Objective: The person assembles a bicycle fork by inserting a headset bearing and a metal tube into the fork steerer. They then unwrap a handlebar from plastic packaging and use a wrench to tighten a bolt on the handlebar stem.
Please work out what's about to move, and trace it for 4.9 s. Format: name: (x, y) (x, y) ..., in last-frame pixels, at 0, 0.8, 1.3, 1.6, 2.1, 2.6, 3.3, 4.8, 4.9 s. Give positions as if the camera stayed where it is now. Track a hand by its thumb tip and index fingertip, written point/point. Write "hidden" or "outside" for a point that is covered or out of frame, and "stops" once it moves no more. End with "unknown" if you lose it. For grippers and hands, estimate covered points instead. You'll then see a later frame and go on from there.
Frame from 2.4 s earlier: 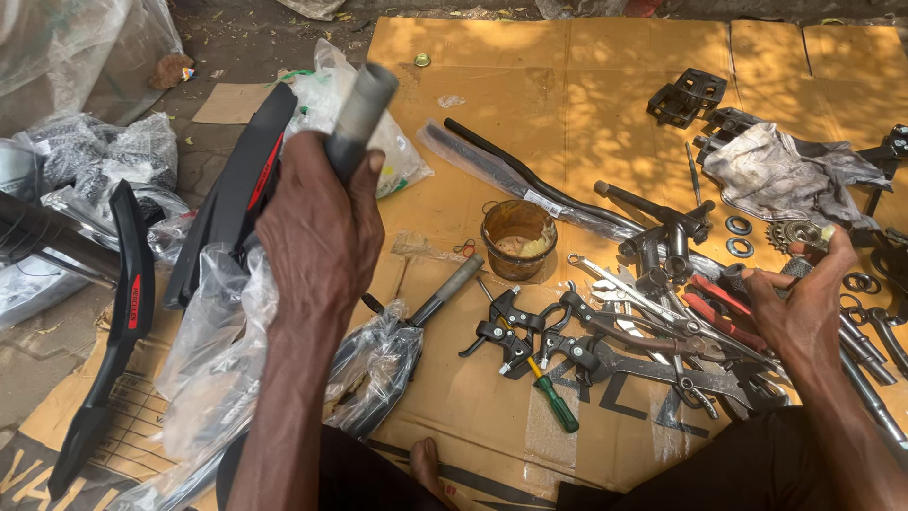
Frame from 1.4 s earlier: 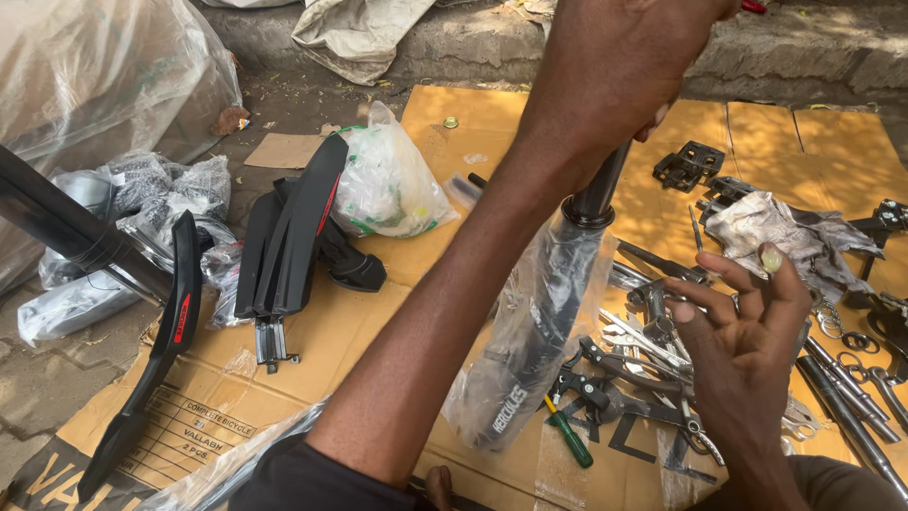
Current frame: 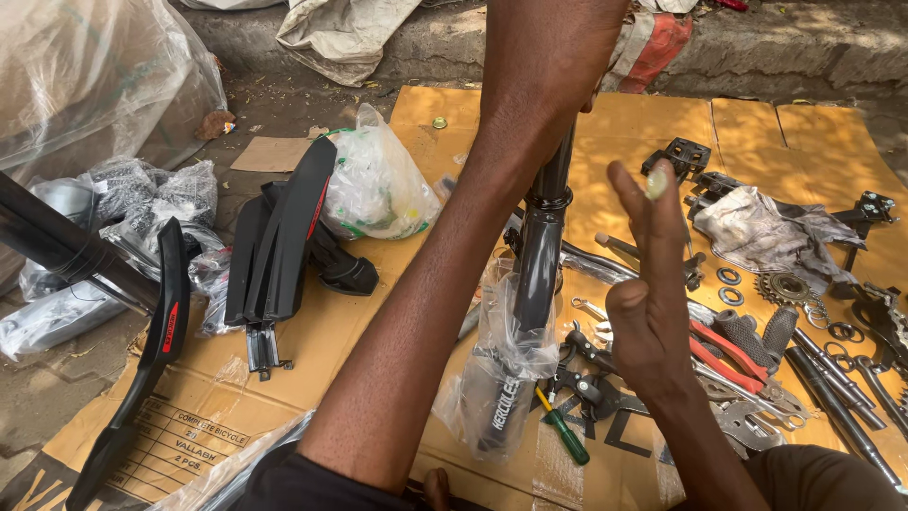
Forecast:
black bicycle fork in plastic wrap: (541, 248) (533, 267) (537, 265) (531, 275) (523, 269) (539, 267) (492, 266) (488, 325) (499, 261)
left hand: outside/(608, 43) outside/(671, 62) outside/(666, 56) outside/(623, 37) outside/(624, 70) outside/(653, 71) outside/(636, 92) outside/(574, 74) (614, 14)/(567, 101)
right hand: (633, 289)/(667, 171) (608, 299)/(598, 207) (634, 402)/(642, 239) (742, 330)/(698, 211) (660, 350)/(648, 201) (690, 293)/(629, 187) (637, 345)/(632, 194) (676, 376)/(663, 223) (722, 349)/(686, 198)

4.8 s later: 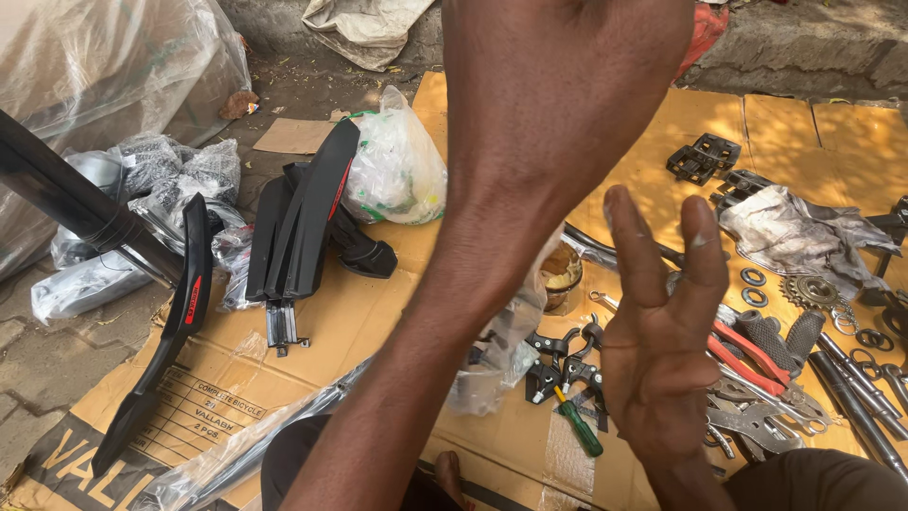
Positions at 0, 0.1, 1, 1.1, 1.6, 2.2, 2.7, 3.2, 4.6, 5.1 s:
black bicycle fork in plastic wrap: (518, 312) (533, 248) (497, 266) (491, 268) (505, 262) (537, 247) (538, 241) (539, 226) (628, 235) (630, 276)
silver headset bearing ring: hidden hidden hidden hidden hidden hidden hidden hidden (874, 82) outside
left hand: outside/(619, 60) outside/(611, 87) (596, 18)/(632, 101) (560, 40)/(637, 103) (598, 34)/(634, 110) outside/(636, 51) (655, 8)/outside outside/(597, 70) outside (872, 42)/outside
right hand: (715, 368)/(700, 216) (764, 342)/(727, 190) (606, 267)/(619, 210) (596, 299)/(593, 252) (588, 282)/(576, 270) (701, 285)/(603, 198) (646, 268)/(588, 187) (620, 335)/(686, 247) (883, 75)/outside outside

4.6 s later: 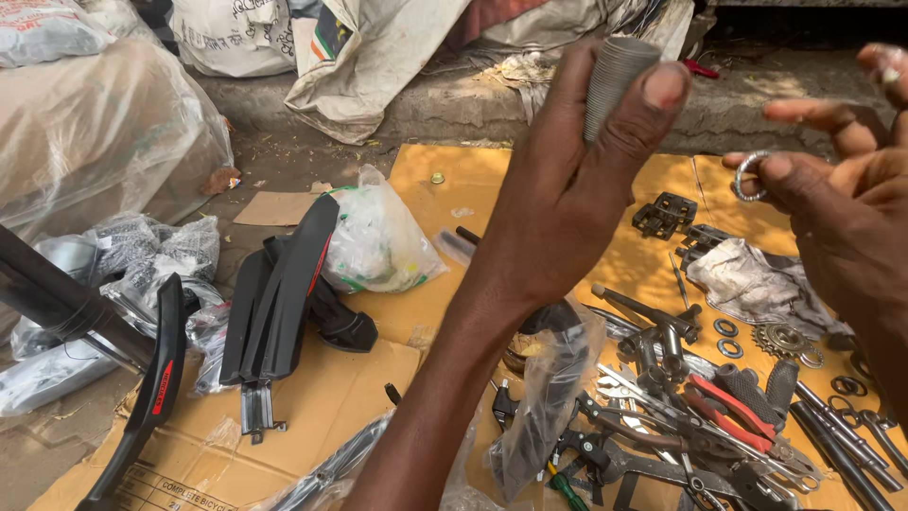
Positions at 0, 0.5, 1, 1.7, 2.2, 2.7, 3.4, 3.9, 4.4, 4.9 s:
black bicycle fork in plastic wrap: (556, 315) (564, 349) (562, 343) (540, 321) (541, 326) (533, 340) (514, 364) (505, 369) (513, 353) (498, 337)
silver headset bearing ring: (752, 176) (679, 66) (644, 109) (542, 293) (540, 303) (538, 314) (517, 337) (507, 342) (517, 326) (512, 308)
left hand: (653, 94)/(650, 111) (705, 172)/(596, 29) (685, 187)/(600, 53) (624, 114)/(612, 73) (645, 123)/(621, 65) (612, 141)/(617, 81) (534, 175)/(571, 111) (525, 185)/(556, 113) (568, 179)/(571, 101) (616, 134)/(559, 78)
right hand: (756, 172)/(806, 93) (700, 34)/(705, 44) (671, 53)/(738, 92) (617, 215)/(695, 83) (564, 298)/(630, 146) (655, 306)/(657, 204) (616, 410)/(564, 300) (731, 362)/(592, 261) (689, 289)/(536, 272) (630, 361)/(563, 267)

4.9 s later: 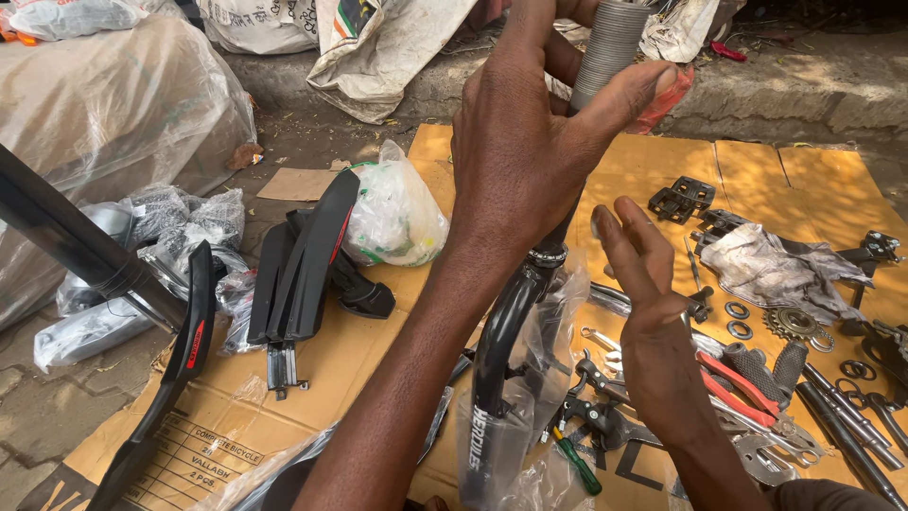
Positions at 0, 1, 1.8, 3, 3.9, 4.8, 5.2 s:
black bicycle fork in plastic wrap: (531, 284) (543, 289) (551, 285) (270, 218) (135, 430) (294, 412) (294, 412)
black bicycle fork in plastic wrap: (440, 397) (440, 397) (440, 397) (440, 397) (440, 397) (391, 393) (379, 361)
silver headset bearing ring: (546, 255) (548, 259) (563, 251) (246, 177) hidden (341, 367) (341, 367)
left hand: (667, 75)/(609, 17) (618, 38)/(543, 43) (636, 47)/(561, 48) (282, 12)/(288, 56) (228, 230)/(206, 254) (473, 364)/(448, 352) (462, 306)/(437, 315)
right hand: (665, 305)/(595, 221) (543, 351)/(570, 254) (538, 338)/(557, 263) (704, 441)/(739, 432) (701, 448)/(738, 429) (698, 369)/(725, 340) (659, 369)/(683, 327)

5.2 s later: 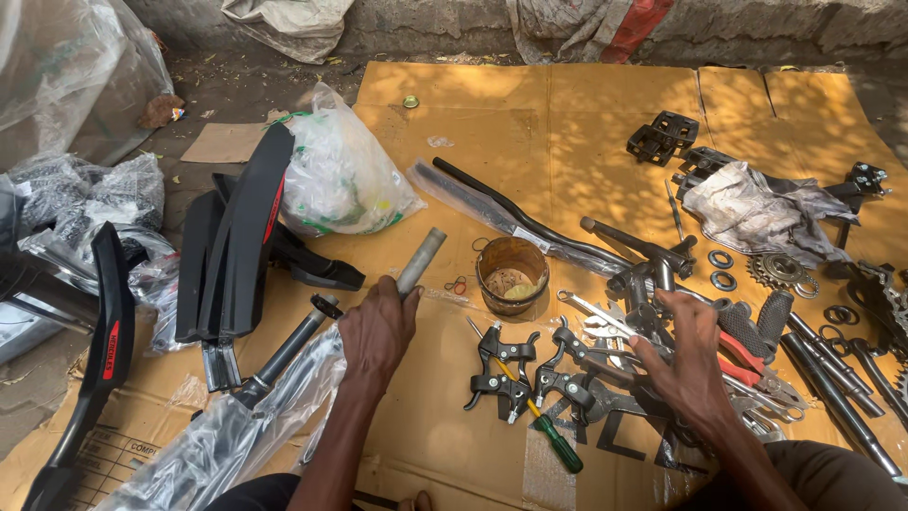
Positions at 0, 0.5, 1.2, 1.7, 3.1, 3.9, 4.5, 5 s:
black bicycle fork in plastic wrap: (324, 366) (263, 239) (361, 275) (447, 333) (451, 344) (467, 322) (449, 311) (470, 339)
left hand: (418, 291)/(390, 304) outside/(183, 21) (308, 34)/(326, 65) outside outside outside outside/(475, 23) outside
right hand: (638, 343)/(663, 295) (512, 323)/(509, 280) (536, 305)/(524, 297) (592, 296)/(600, 242) (501, 278)/(546, 156) (539, 326)/(671, 178) (549, 390)/(629, 288) (684, 368)/(518, 225)

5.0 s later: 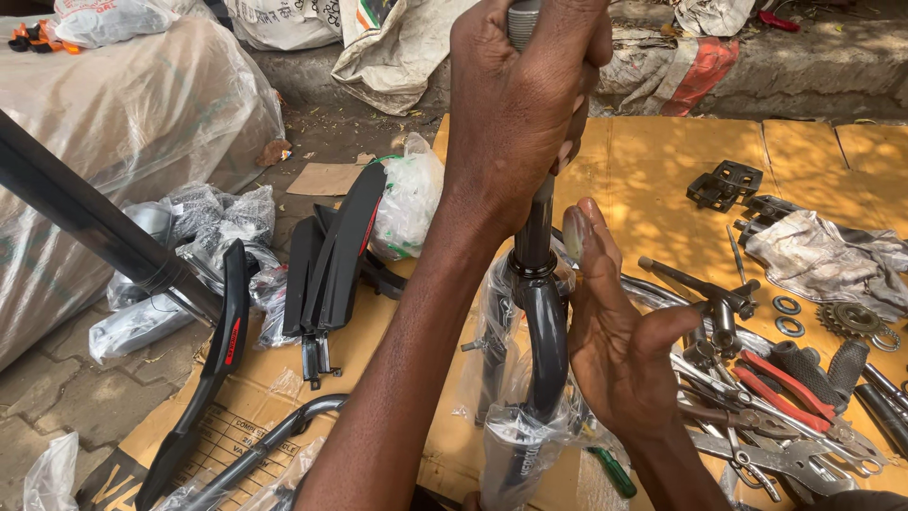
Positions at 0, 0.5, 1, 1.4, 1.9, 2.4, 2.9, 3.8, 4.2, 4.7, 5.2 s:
black bicycle fork in plastic wrap: (533, 288) (523, 307) (522, 302) (526, 301) (514, 295) (528, 283) (531, 288) (518, 275) (515, 281) (514, 284) (521, 264)
left hand: outside/(591, 70) outside/(592, 98) outside/(575, 83) outside/(554, 39) outside/(565, 84) outside/(591, 78) outside/(557, 52) outside/(533, 100) outside/(558, 147) outside/(555, 166) outside/(580, 112)
right hand: (690, 318)/(572, 226) (617, 338)/(561, 238) (663, 298)/(537, 238) (749, 326)/(621, 224) (679, 322)/(580, 228) (679, 279)/(574, 213) (598, 304)/(682, 206) (590, 340)/(603, 290) (696, 311)/(640, 235) (616, 343)/(561, 242) (597, 323)/(556, 222)

